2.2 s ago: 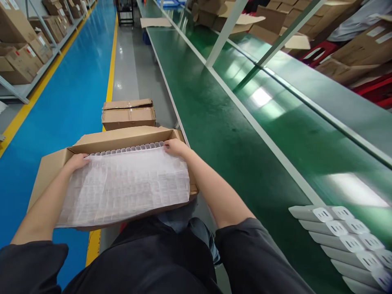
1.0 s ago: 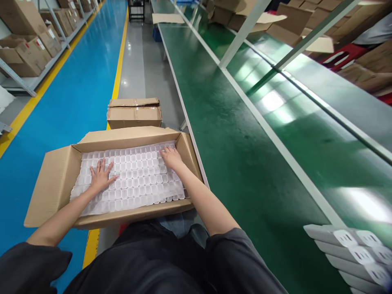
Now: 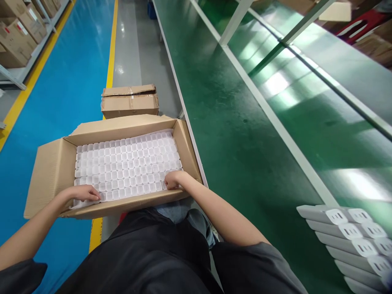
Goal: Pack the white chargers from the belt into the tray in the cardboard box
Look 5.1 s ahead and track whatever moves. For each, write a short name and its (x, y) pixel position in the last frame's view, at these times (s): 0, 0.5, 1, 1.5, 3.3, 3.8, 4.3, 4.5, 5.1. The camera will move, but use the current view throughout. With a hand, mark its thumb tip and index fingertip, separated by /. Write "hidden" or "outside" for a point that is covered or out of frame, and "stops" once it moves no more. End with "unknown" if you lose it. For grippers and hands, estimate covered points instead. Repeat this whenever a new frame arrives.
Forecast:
white foam sheet: (127, 167) (128, 168) (128, 167) (128, 168) hidden hidden (243, 184) stops
short row of white chargers: (355, 248) (355, 248) (355, 248) (355, 248) (355, 248) (355, 248) (355, 248) (378, 250) (342, 262)
left hand: (101, 201)/(99, 203) (109, 165)/(105, 157) (109, 159)/(103, 147) (130, 157)/(126, 144) unknown
right hand: (166, 191)/(168, 189) (157, 166)/(153, 158) (153, 172)/(153, 155) (155, 165)/(157, 152) (312, 251)/(327, 239) (305, 253)/(317, 238) (354, 285)/(384, 278) outside outside

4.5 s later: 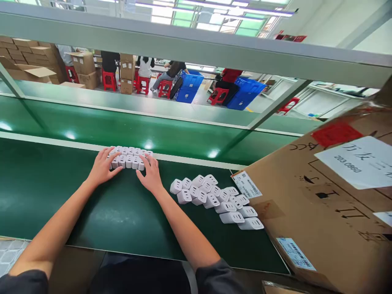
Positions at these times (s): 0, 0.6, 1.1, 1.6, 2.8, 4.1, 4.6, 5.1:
short row of white chargers: (127, 163) (134, 175) (137, 191) (140, 191) (139, 192) (147, 196) (145, 195) (135, 191)
left hand: (121, 166)/(120, 153) (126, 178)/(131, 170) (119, 200)/(132, 175) (124, 197)/(130, 183) (123, 197)/(128, 180) (147, 221)/(152, 178) (143, 216)/(148, 187) (128, 198)/(132, 170)
right hand: (138, 170)/(139, 157) (140, 185)/(137, 172) (148, 204)/(148, 182) (161, 205)/(151, 178) (159, 200)/(153, 176) (154, 189)/(155, 173) (153, 179)/(148, 173) (158, 208)/(161, 187)

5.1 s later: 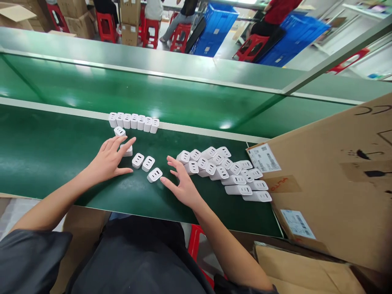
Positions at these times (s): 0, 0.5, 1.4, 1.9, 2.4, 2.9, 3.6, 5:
short row of white chargers: (138, 161) (126, 154) (127, 156) (132, 161) (146, 162) (142, 161) (144, 164) (145, 165)
left hand: (131, 168)/(134, 139) (123, 154)/(129, 150) (134, 150)/(137, 147) (131, 169)/(130, 140) (142, 167)/(144, 146) (127, 171)/(133, 143) (137, 168)/(139, 154) (137, 168)/(138, 155)
right hand: (161, 178)/(165, 158) (138, 170)/(133, 160) (152, 168)/(146, 165) (149, 168)/(142, 156) (151, 172)/(149, 157) (152, 171)/(151, 153) (150, 172)/(148, 157) (157, 175)/(150, 154)

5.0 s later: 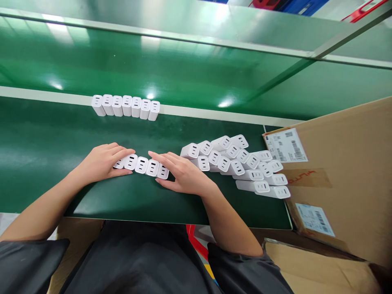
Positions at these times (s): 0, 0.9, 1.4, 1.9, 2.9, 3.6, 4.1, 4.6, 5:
short row of white chargers: (142, 166) (135, 167) (127, 166) (126, 166) (116, 164) (116, 164) (116, 164) (117, 164) (136, 172)
white USB charger: hidden (173, 164) hidden hidden (197, 135) (199, 125) hidden hidden hidden
left hand: (132, 170)/(133, 153) (129, 179)/(128, 155) (119, 181)/(124, 152) (114, 181)/(120, 153) (118, 173)/(119, 155) (119, 175)/(121, 154) (119, 175)/(122, 154) (117, 174)/(122, 155) (134, 182)/(134, 167)
right hand: (158, 177)/(148, 154) (171, 165)/(159, 144) (136, 175)/(137, 154) (131, 176)/(137, 160) (193, 121)/(193, 126) (198, 134)/(195, 120) (157, 134)/(154, 124) (153, 180)/(147, 159) (143, 179)/(138, 166)

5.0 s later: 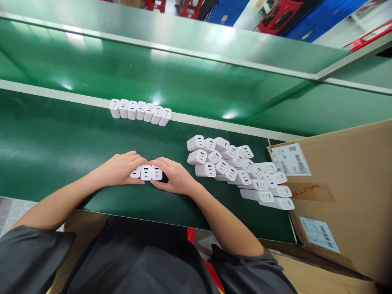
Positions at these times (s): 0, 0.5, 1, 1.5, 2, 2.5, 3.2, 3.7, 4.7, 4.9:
short row of white chargers: (146, 172) (146, 173) (146, 175) (142, 183) stops
row of seven white chargers: (140, 112) (140, 112) (140, 112) (140, 112) (141, 116) (150, 151) (155, 150) (153, 149) (136, 149) (136, 150)
white USB charger: (157, 173) (156, 173) (151, 175) (154, 185) stops
left hand: (144, 181)/(144, 167) (137, 187)/(146, 159) (149, 182)/(156, 163) (132, 143)/(129, 123) (135, 118)/(137, 106) (136, 158)/(141, 138) (137, 157)/(142, 138) (138, 155)/(142, 137) (116, 158)/(126, 129) (114, 156)/(124, 130)
right hand: (153, 179)/(149, 166) (151, 184)/(150, 162) (153, 186)/(150, 167) (168, 147)/(169, 135) (152, 126)/(148, 110) (167, 167)/(157, 144) (172, 162)/(167, 141) (165, 159)/(164, 140) (162, 151)/(130, 143) (158, 151)/(125, 143)

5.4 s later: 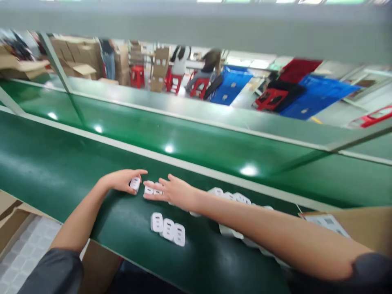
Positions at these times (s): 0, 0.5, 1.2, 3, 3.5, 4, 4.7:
row of seven white chargers: (154, 189) (156, 185) (164, 185) hidden hidden (164, 196) (178, 196)
left hand: (134, 191)/(147, 172) (136, 195)/(149, 172) (147, 203)/(153, 180) unknown
right hand: (169, 196)/(144, 195) (182, 196)/(148, 188) (174, 203)/(156, 168) unknown

